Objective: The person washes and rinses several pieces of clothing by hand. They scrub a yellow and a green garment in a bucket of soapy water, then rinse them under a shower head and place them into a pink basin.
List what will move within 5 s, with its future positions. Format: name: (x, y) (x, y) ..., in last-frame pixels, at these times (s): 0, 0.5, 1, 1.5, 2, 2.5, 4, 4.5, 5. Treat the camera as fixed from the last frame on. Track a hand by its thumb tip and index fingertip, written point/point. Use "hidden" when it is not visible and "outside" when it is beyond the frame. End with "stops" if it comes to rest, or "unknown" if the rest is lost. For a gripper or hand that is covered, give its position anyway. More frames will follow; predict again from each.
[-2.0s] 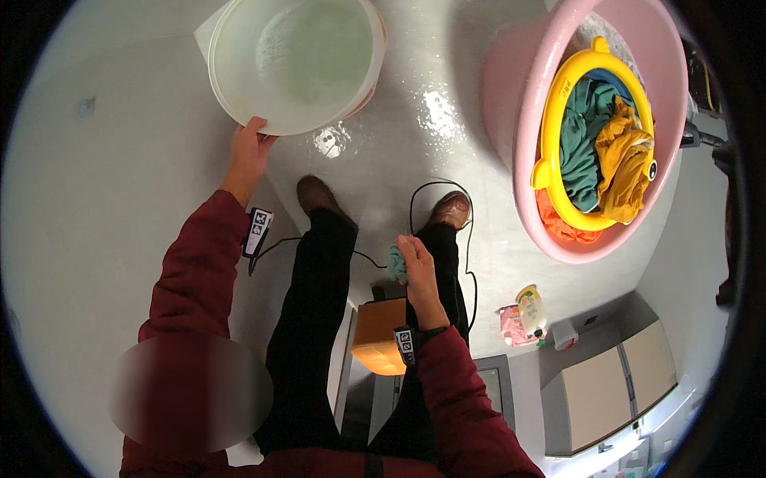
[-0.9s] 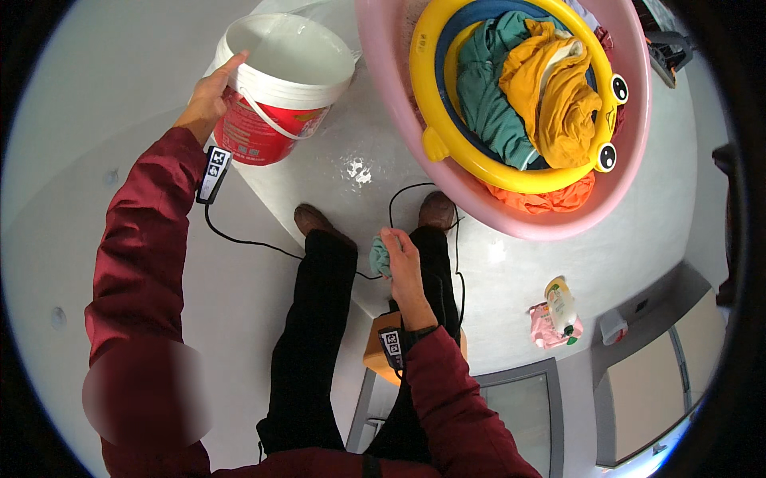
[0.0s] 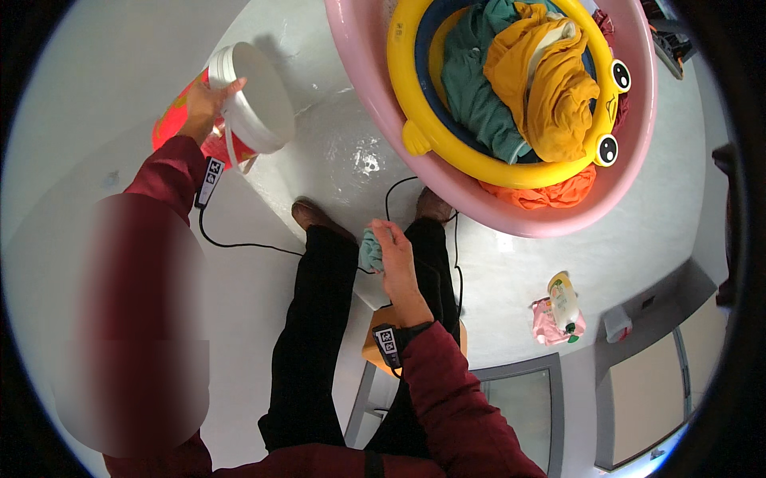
white plastic bucket with red label: (227, 110) (171, 109) (237, 95) (238, 107) stops
small light teal cloth: (371, 250) (369, 250) (366, 246) (294, 172) (247, 97) (247, 97) hidden hidden hidden
mustard yellow garment: (542, 81) (542, 81) (542, 81) (542, 81) (542, 81) (555, 54) (236, 116) stops
green garment: (474, 79) (474, 79) (474, 79) (474, 79) (474, 79) (491, 65) (243, 75) stops
left hand: (243, 82)/(222, 85) (220, 103)/(195, 96) (205, 140)/(211, 143) (235, 194)/(248, 194) (289, 183)/(306, 184) (329, 208)/(340, 210) (89, 259)/(107, 251) (78, 307)/(84, 296) (102, 354)/(108, 342)
right hand: (377, 223)/(370, 229) (375, 224)/(367, 230) (369, 217)/(363, 223) (262, 185)/(287, 155) (482, 137)/(541, 79) (538, 111)/(551, 86) unknown

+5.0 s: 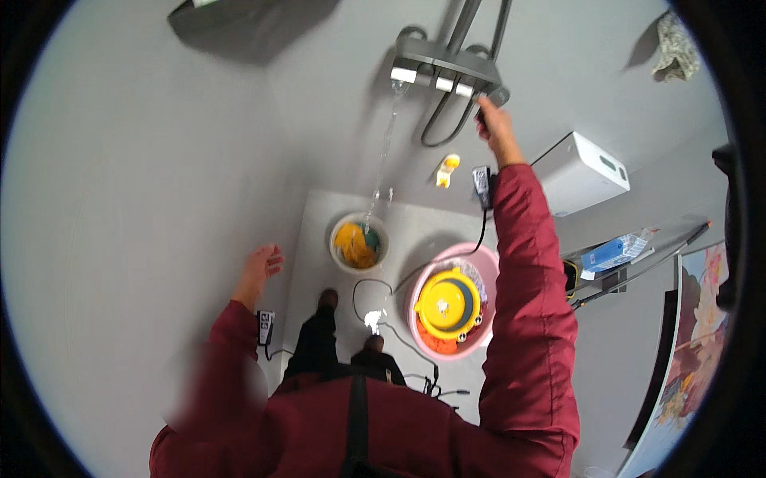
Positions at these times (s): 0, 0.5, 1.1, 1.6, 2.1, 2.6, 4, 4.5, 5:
mustard yellow garment: (353, 245) (353, 245) (353, 245) (354, 250) (363, 249) (371, 244) (341, 259) (348, 249) (350, 239)
gray shower faucet handle: (491, 103) (494, 98) hidden hidden hidden hidden (528, 104) (531, 91) hidden
left hand: (269, 246)/(276, 248) (291, 288)/(294, 291) (323, 256)/(320, 260) (337, 241)/(342, 228) (347, 245)/(347, 242) (348, 246)/(347, 244) (332, 256)/(326, 262) (341, 240)/(336, 244) (343, 225)/(337, 229)
right hand: (477, 95)/(478, 110) (435, 245)/(430, 251) (344, 341)/(341, 344) (344, 340)/(340, 341) (350, 337)/(347, 339) (364, 282)/(360, 282) (485, 105)/(509, 98) (488, 109)/(505, 98) (479, 169)/(475, 170)

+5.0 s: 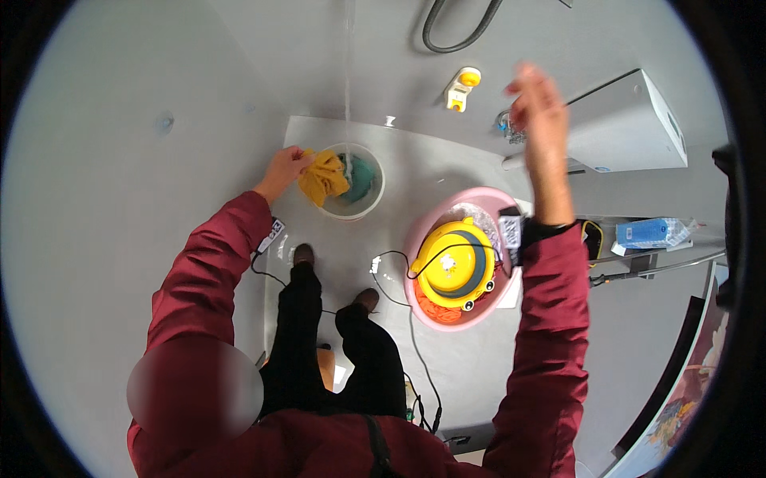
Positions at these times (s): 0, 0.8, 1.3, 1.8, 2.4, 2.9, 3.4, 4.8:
mustard yellow garment: (322, 177) (347, 170) (349, 190) (341, 182) (338, 181) (339, 188) stops
left hand: (313, 158)/(306, 164) (322, 167)/(323, 173) (333, 180)/(339, 178) (331, 161)/(346, 168) (334, 162)/(339, 162) (319, 151)/(322, 157) (330, 172)/(324, 174) (312, 191)/(314, 194)
right hand: (520, 75)/(510, 80) (352, 169)/(361, 162) (362, 201)/(362, 183) (346, 186)/(353, 171) (346, 181)/(343, 173) (354, 207)/(360, 201) (365, 213)/(373, 208) (337, 205)/(334, 211)

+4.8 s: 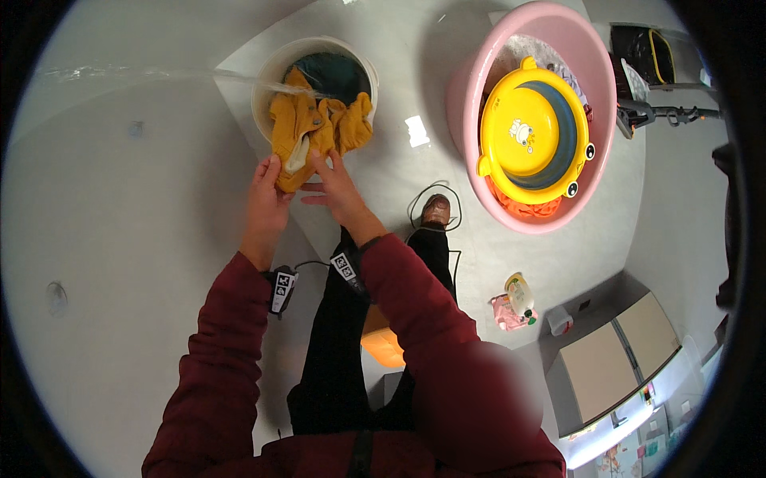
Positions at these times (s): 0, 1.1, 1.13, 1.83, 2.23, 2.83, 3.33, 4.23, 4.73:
mustard yellow garment: (311, 129) (320, 118) (318, 113) (299, 132) (313, 139) (307, 135) (350, 170) (367, 173) (395, 214)
left hand: (270, 158)/(279, 154) (246, 156)/(254, 150) (247, 156)/(256, 150) (272, 128)/(303, 115) (261, 108)/(279, 97) (311, 154)/(303, 139) (308, 190)/(319, 155) (380, 125)/(367, 123) (396, 213)/(383, 179)
right hand: (316, 150)/(325, 150) (310, 115)/(320, 109) (311, 110)/(319, 104) (306, 154)/(301, 132) (371, 164)/(362, 150) (326, 122)/(339, 119) (362, 189)/(354, 162) (365, 203)/(383, 158) (434, 191)/(428, 154)

